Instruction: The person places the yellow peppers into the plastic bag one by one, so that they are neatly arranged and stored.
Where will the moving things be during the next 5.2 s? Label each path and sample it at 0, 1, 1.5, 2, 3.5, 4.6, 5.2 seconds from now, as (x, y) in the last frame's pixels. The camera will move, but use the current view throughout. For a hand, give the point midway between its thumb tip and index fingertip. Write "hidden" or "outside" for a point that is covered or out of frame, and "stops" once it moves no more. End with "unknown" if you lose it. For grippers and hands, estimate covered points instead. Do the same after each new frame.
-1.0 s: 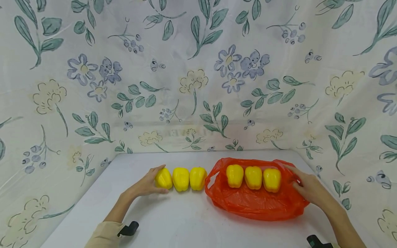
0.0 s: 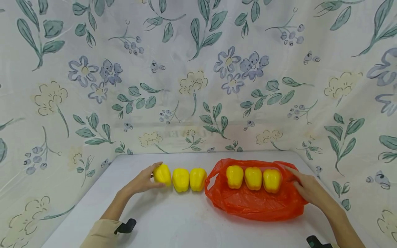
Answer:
yellow bell pepper: (163, 175) (172, 163) (199, 164) (223, 166) (269, 188) (275, 199) (277, 200)
left hand: (160, 174) (170, 162) (197, 164) (221, 166) (266, 188) (272, 198) (274, 199)

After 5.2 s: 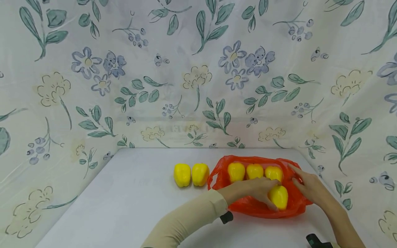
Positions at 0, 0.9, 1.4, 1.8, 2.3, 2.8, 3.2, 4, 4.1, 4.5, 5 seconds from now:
yellow bell pepper: (182, 175) (182, 175) (182, 175) (182, 175) (182, 175) (182, 175) (183, 174) (183, 174) (182, 174) (178, 168) (182, 160)
left hand: (276, 197) (275, 195) (234, 173) (200, 166) (180, 169) (178, 172) (181, 173) (181, 174) (180, 174) (177, 167) (180, 160)

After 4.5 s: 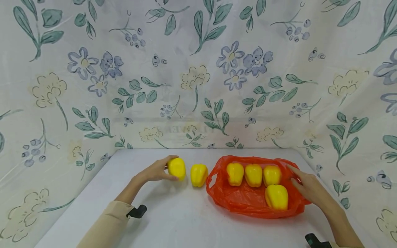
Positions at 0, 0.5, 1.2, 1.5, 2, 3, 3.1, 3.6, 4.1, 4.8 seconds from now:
yellow bell pepper: (177, 169) (181, 161) (203, 159) (216, 163) (234, 171) (254, 187) (254, 188) (256, 192) stops
left hand: (175, 168) (179, 160) (200, 158) (213, 162) (231, 171) (251, 185) (251, 187) (253, 191) stops

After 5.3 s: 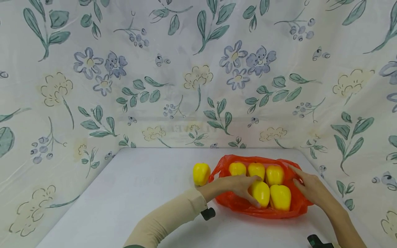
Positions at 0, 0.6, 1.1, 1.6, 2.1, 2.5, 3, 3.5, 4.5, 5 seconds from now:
yellow bell pepper: (202, 174) (202, 174) (202, 174) (202, 174) (202, 174) (201, 173) (201, 172) (201, 173) (203, 163) (213, 152)
left hand: (258, 192) (237, 182) (210, 170) (201, 168) (199, 169) (200, 172) (199, 172) (198, 173) (202, 162) (211, 152)

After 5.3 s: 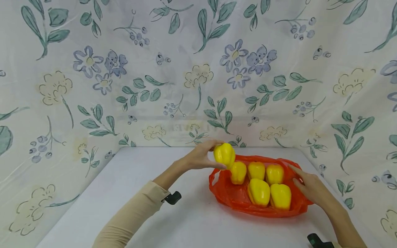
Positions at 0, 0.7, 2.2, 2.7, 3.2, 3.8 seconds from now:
yellow bell pepper: (225, 156) (239, 176) (239, 187) stops
left hand: (222, 156) (237, 177) (238, 186) (236, 187) (234, 185) (203, 185)

